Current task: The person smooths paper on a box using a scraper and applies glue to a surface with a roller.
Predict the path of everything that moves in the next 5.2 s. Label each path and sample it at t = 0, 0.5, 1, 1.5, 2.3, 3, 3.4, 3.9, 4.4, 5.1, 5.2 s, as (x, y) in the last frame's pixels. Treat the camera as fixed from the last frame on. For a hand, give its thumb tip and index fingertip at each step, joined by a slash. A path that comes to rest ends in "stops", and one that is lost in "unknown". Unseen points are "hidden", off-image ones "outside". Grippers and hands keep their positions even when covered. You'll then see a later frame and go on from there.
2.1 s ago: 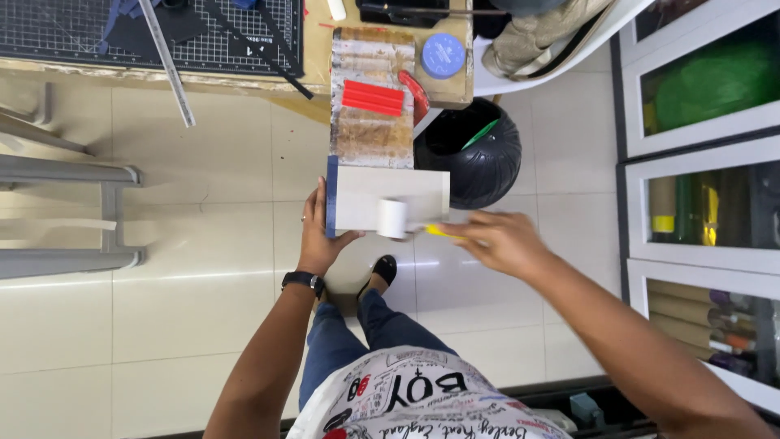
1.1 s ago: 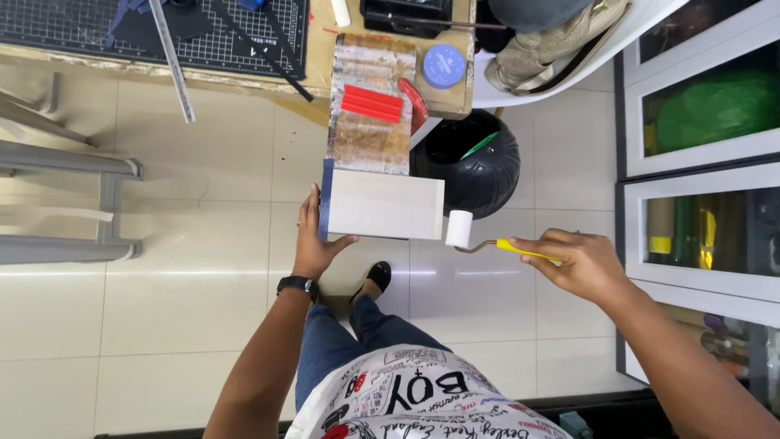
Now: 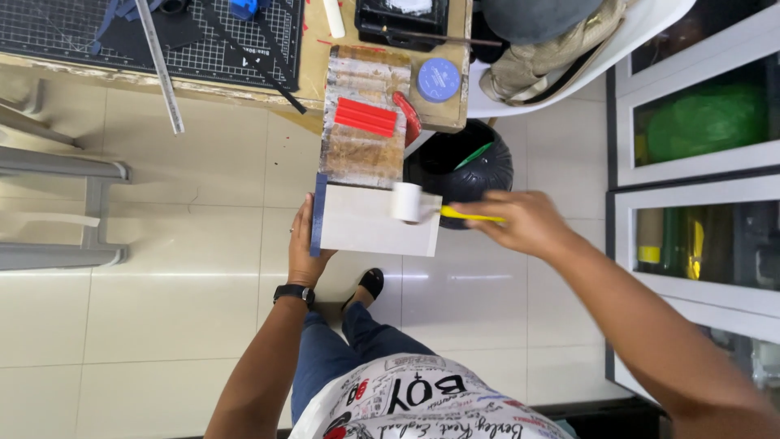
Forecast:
small paint roller with yellow handle: (446, 211) (488, 220) (499, 226) (437, 218) (416, 217) (440, 20) outside outside outside (409, 13) (415, 133)
left hand: (343, 241)/(307, 195) (344, 242)/(305, 194) (339, 240)/(307, 194) (345, 244)/(309, 193) (348, 247)/(307, 192) (341, 274)/(297, 202) (71, 173)/(89, 135) (256, 246)/(264, 224) (291, 285)/(295, 235) (323, 281)/(300, 209) (338, 272)/(305, 206)
right hand: (472, 222)/(456, 212) (510, 230)/(495, 217) (525, 238)/(511, 224) (461, 228)/(445, 222) (440, 229)/(424, 218) (452, 31)/(450, 16) outside outside outside (435, 43)/(423, 7) (445, 148)/(425, 122)

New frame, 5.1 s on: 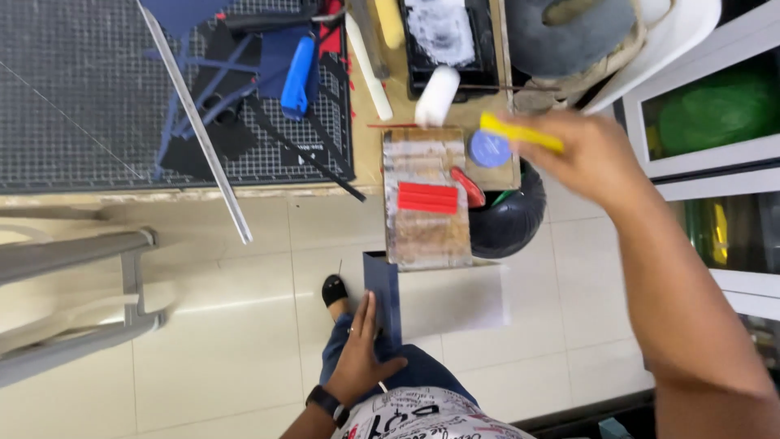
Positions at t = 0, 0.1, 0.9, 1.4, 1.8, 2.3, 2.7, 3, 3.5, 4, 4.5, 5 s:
small paint roller with yellow handle: (487, 122) (511, 242) (486, 310) (526, 302) (528, 295) (585, 298) (480, 317) (469, 319) (454, 322) (460, 321) (481, 315) (560, 330)
left hand: (405, 363)/(370, 293) (418, 351)/(374, 289) (413, 317)/(375, 276) (410, 316)/(374, 277) (411, 318)/(371, 279) (415, 316)/(374, 277) stops
right hand: (518, 150)/(504, 116) (545, 256)/(522, 233) (512, 317)/(494, 313) (550, 312)/(535, 303) (551, 302)/(534, 294) (610, 310)/(596, 301) (505, 330)/(493, 327) (493, 329)/(479, 324) (476, 330)/(461, 326) (482, 330)/(468, 324) (508, 322)/(492, 317) (585, 340)/(570, 337)

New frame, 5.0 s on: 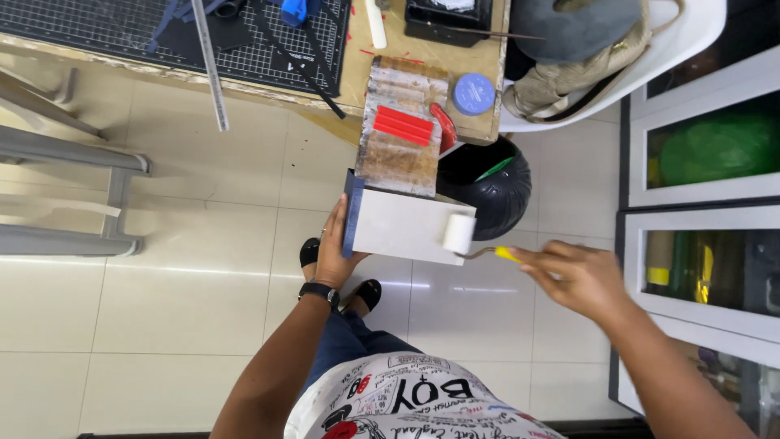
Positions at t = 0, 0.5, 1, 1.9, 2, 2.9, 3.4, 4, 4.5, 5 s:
small paint roller with yellow handle: (501, 251) (501, 252) (510, 259) (420, 254) (489, 271) (447, 291) (352, 250) (346, 253) (352, 220) (354, 233)
right hand: (523, 264)/(509, 257) (524, 264)/(509, 257) (534, 273)/(517, 263) (443, 263)/(426, 256) (506, 283)/(493, 270) (444, 322)/(451, 296) (347, 277)/(359, 257) (341, 281)/(351, 262) (347, 243)/(360, 226) (353, 255)/(362, 241)

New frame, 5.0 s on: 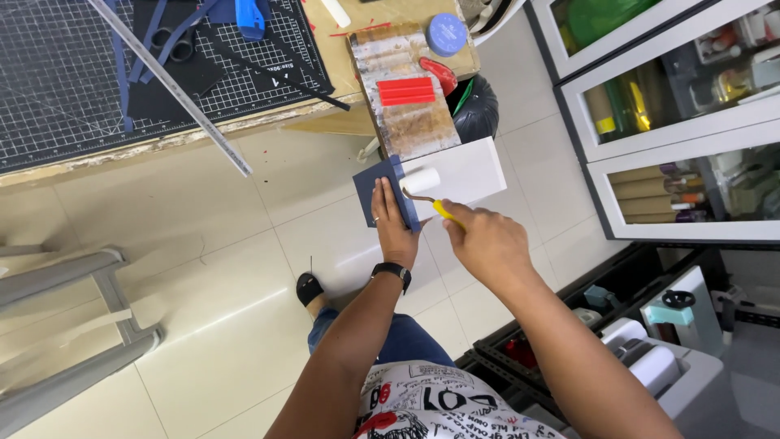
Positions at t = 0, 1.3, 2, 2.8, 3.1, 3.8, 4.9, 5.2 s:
small paint roller with yellow handle: (439, 206) (434, 208) (464, 210) (516, 216) (546, 187) (568, 85) outside outside
left hand: (430, 218)/(382, 176) (428, 219)/(381, 177) (426, 220)/(380, 178) (429, 221)/(381, 178) (428, 218)/(378, 179) (427, 223)/(379, 179) outside outside
right hand: (451, 224)/(446, 210) (443, 230)/(441, 212) (479, 231)/(472, 213) (545, 227)/(531, 220) (563, 193)/(545, 186) (598, 97)/(590, 79) outside (407, 19)/outside

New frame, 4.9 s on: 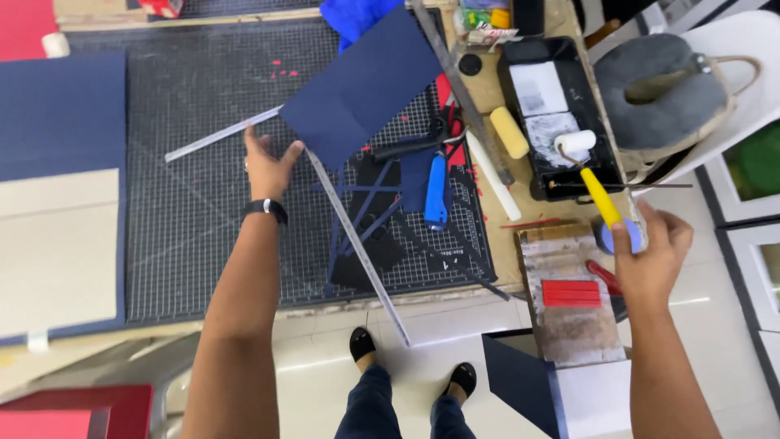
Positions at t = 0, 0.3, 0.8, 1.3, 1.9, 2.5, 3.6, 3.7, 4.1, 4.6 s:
navy blue paper sheet: (361, 85) (370, 78) (521, 280) (744, 437) outside (741, 374) (652, 385) (654, 387) (632, 388) (619, 375)
left hand: (299, 143)/(249, 127) (312, 101)/(289, 116) (544, 411)/(564, 418) outside (603, 388)/(611, 380) (364, 425)/(363, 391) (647, 363)/(666, 344) (645, 363)/(663, 345) (603, 365)/(622, 349) (566, 346)/(584, 329)
right hand: (619, 226)/(644, 202) (597, 259)/(616, 232) (601, 301)/(654, 271) outside outside outside/(747, 430) (690, 424)/(691, 421) (693, 429)/(693, 426) (632, 429)/(641, 427) (574, 427)/(567, 433)

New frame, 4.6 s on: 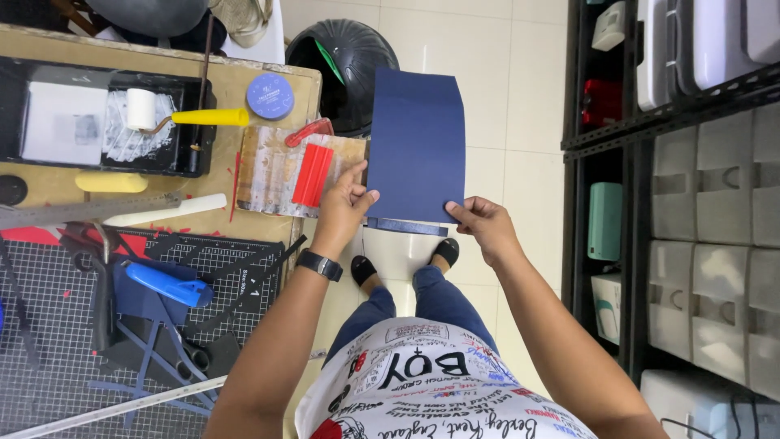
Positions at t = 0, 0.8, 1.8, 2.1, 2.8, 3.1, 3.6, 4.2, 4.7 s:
left hand: (374, 194)/(365, 166) (373, 201)/(355, 166) (370, 205)/(346, 157) (370, 205)/(346, 158) (370, 206)/(347, 159) (370, 206)/(346, 158) (370, 206)/(350, 159) (369, 206)/(351, 162) (372, 209)/(355, 167)

